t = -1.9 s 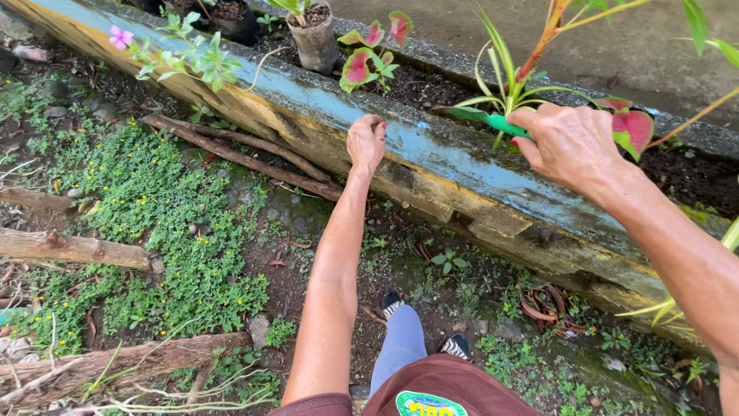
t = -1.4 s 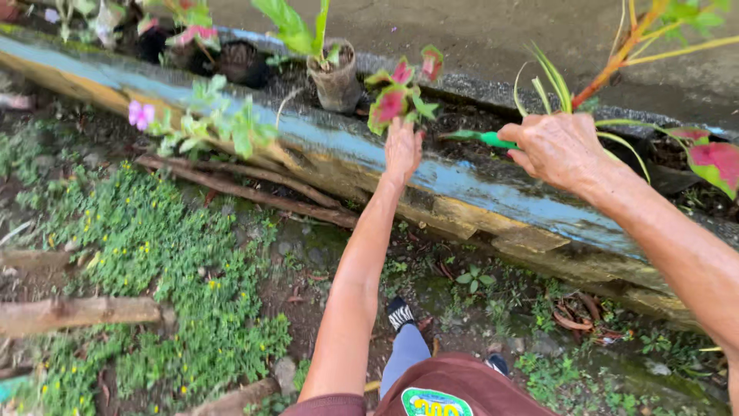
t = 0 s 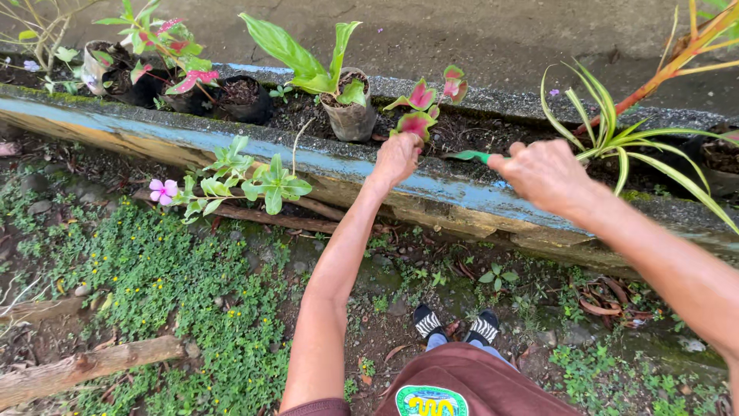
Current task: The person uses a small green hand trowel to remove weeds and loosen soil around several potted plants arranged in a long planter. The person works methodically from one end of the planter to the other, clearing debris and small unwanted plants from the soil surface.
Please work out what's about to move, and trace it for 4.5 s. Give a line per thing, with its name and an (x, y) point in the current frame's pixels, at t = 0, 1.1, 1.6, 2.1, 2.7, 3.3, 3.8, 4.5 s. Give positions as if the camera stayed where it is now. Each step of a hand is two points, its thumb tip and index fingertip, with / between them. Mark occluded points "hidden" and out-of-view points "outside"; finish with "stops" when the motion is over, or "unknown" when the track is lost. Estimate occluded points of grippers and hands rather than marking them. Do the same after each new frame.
small green hand trowel: (479, 157) (497, 136) (496, 131) (477, 126) (480, 147) (479, 149) (473, 147) (495, 143)
left hand: (416, 151)/(419, 148) (437, 128)/(404, 96) (429, 123)/(420, 112) (422, 122)/(413, 114) (427, 118)/(417, 112) (417, 116)/(407, 103) (413, 121)/(403, 102) (402, 140)/(381, 114)
right hand: (514, 172)/(506, 164) (527, 153)/(525, 136) (518, 148)/(516, 132) (496, 144)/(493, 129) (517, 178)/(501, 158) (500, 172)/(491, 155) (496, 168)/(489, 151) (525, 166)/(520, 145)

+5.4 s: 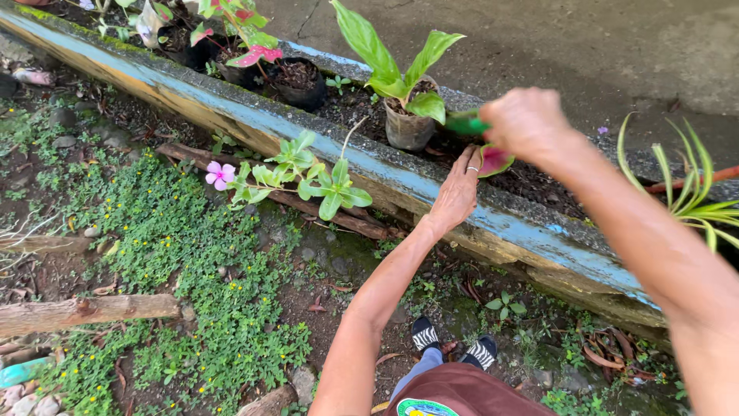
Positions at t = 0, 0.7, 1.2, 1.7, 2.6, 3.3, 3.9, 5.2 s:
small green hand trowel: (466, 122) (487, 122) (484, 119) (476, 131) (503, 113) (559, 143) (536, 142) (516, 111)
left hand: (467, 189)/(477, 149) (445, 165)/(443, 147) (447, 165)/(439, 136) (419, 150)/(425, 138) (459, 171)/(443, 126) (484, 142)/(476, 133) (465, 153)/(465, 131) (411, 149)/(407, 136)
right hand: (493, 140)/(495, 126) (513, 135)/(502, 120) (514, 132)/(502, 119) (510, 138)/(494, 126) (534, 134)/(537, 111) (584, 153)/(589, 145) (561, 160)/(562, 144) (557, 136)/(552, 109)

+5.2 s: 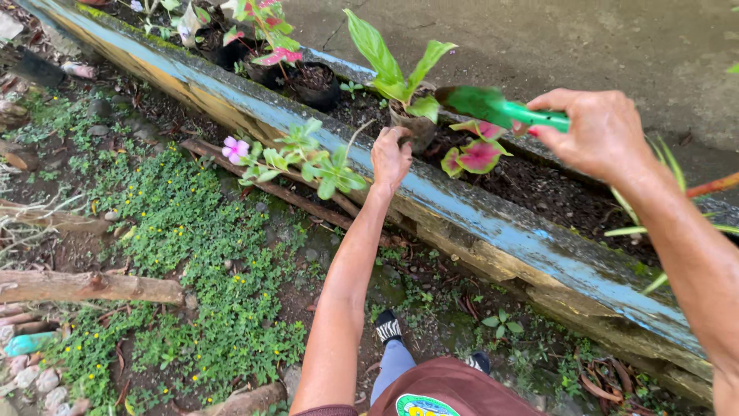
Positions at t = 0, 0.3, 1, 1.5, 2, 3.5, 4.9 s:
small green hand trowel: (499, 109) (470, 76) (447, 86) (458, 72) (458, 87) (452, 75) (494, 73)
left hand: (409, 145)/(406, 133) (413, 131)/(383, 89) (432, 129)/(421, 92) (435, 141)/(425, 106) (444, 142)/(431, 95) (446, 131)/(423, 91) (416, 101)/(415, 95)
right hand: (533, 132)/(531, 108) (496, 87)/(494, 67) (460, 104)/(459, 85) (486, 87)/(484, 69) (471, 105)/(463, 81) (467, 85)/(475, 74) (540, 99)/(521, 71)

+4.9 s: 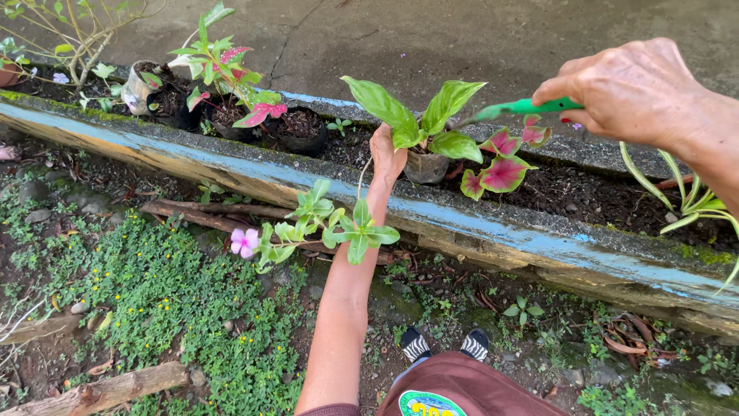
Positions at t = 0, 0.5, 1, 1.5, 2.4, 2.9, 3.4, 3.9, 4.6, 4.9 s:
small green hand trowel: (510, 107) (478, 124) (486, 125) (476, 135) (457, 144) (472, 143) (457, 141) (510, 108) (490, 96) (474, 102)
left hand: (407, 132)/(404, 127) (405, 134)/(406, 127) (404, 134)/(409, 131) (408, 132)/(414, 123) (409, 130)/(415, 129) (410, 131)/(412, 113) (405, 135)/(407, 119) (401, 134)/(407, 130) (411, 141)/(409, 128) (400, 145)/(403, 140)
right hand: (569, 129)/(540, 102) (521, 135)/(501, 132) (546, 129)/(519, 123) (522, 150)/(503, 134) (488, 172)/(486, 149) (508, 152)/(496, 132) (483, 148)/(478, 124) (560, 115)/(556, 88) (500, 116)/(482, 92) (507, 115)/(484, 94)

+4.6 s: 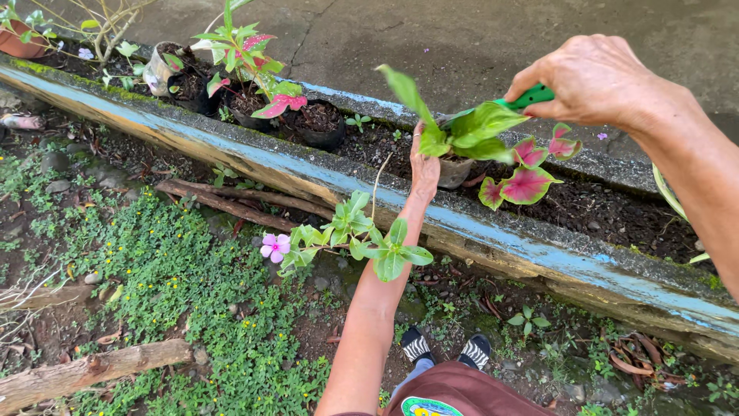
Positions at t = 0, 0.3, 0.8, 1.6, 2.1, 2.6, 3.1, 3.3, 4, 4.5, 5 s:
small green hand trowel: (520, 101) (502, 105) (512, 116) (520, 94) (469, 200) (399, 168) (403, 192) (422, 186) (426, 188) (400, 185) (402, 188)
periwinkle stem with pink flower: (349, 233) (349, 233) (349, 233) (332, 234) (315, 139) (294, 71) (295, 54) (297, 53) (297, 50) (302, 50) (305, 52)
left hand: (431, 140)/(430, 127) (420, 143)/(422, 138) (423, 147)/(412, 127) (388, 202)/(379, 203) (342, 171)/(347, 165) (353, 124)/(362, 124) (372, 118)/(382, 118) stops
right hand: (528, 122)/(512, 95) (536, 121)/(514, 97) (540, 131)/(529, 106) (567, 111)/(563, 81) (518, 232)/(506, 205) (418, 189)/(418, 170) (418, 231)/(413, 211) (434, 219)/(436, 196) (437, 216)/(441, 196) (412, 224)/(415, 202) (422, 219)/(417, 207)

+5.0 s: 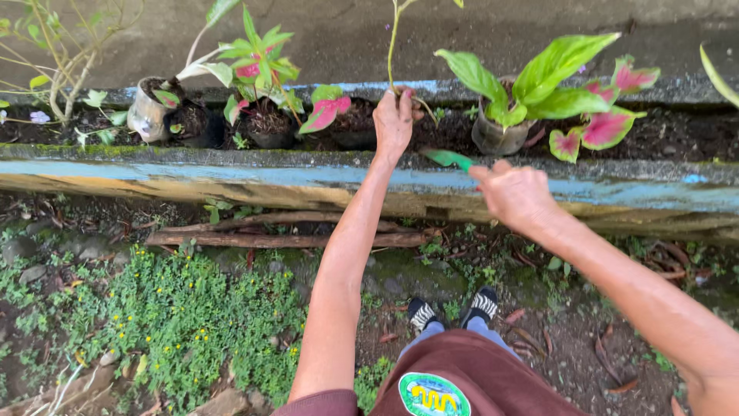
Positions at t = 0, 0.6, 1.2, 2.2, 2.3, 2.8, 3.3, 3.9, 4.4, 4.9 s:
small green hand trowel: (456, 159) (470, 115) (435, 102) (451, 106) (455, 107) (470, 123) (461, 118) (475, 147) (447, 148) (446, 148)
periwinkle stem with pink flower: (396, 21) (392, 36) (372, 40) (393, 34) (393, 30) (393, 33) (413, 31) (401, 18) (398, 16) (406, 14)
left hand: (405, 95)/(409, 95) (408, 107)/(414, 106) (405, 111)/(412, 109) (411, 103)/(416, 101) (409, 104)/(416, 103) (409, 103)/(414, 102) (414, 99)/(419, 100) stops
right hand: (490, 185)/(477, 175) (491, 137)/(492, 122) (470, 112)/(464, 110) (468, 124)/(471, 125) (470, 126)/(477, 123) (488, 139)/(492, 127) (481, 137)/(484, 130) (499, 176)/(492, 160) (473, 172)/(471, 163) (470, 172)/(470, 164)

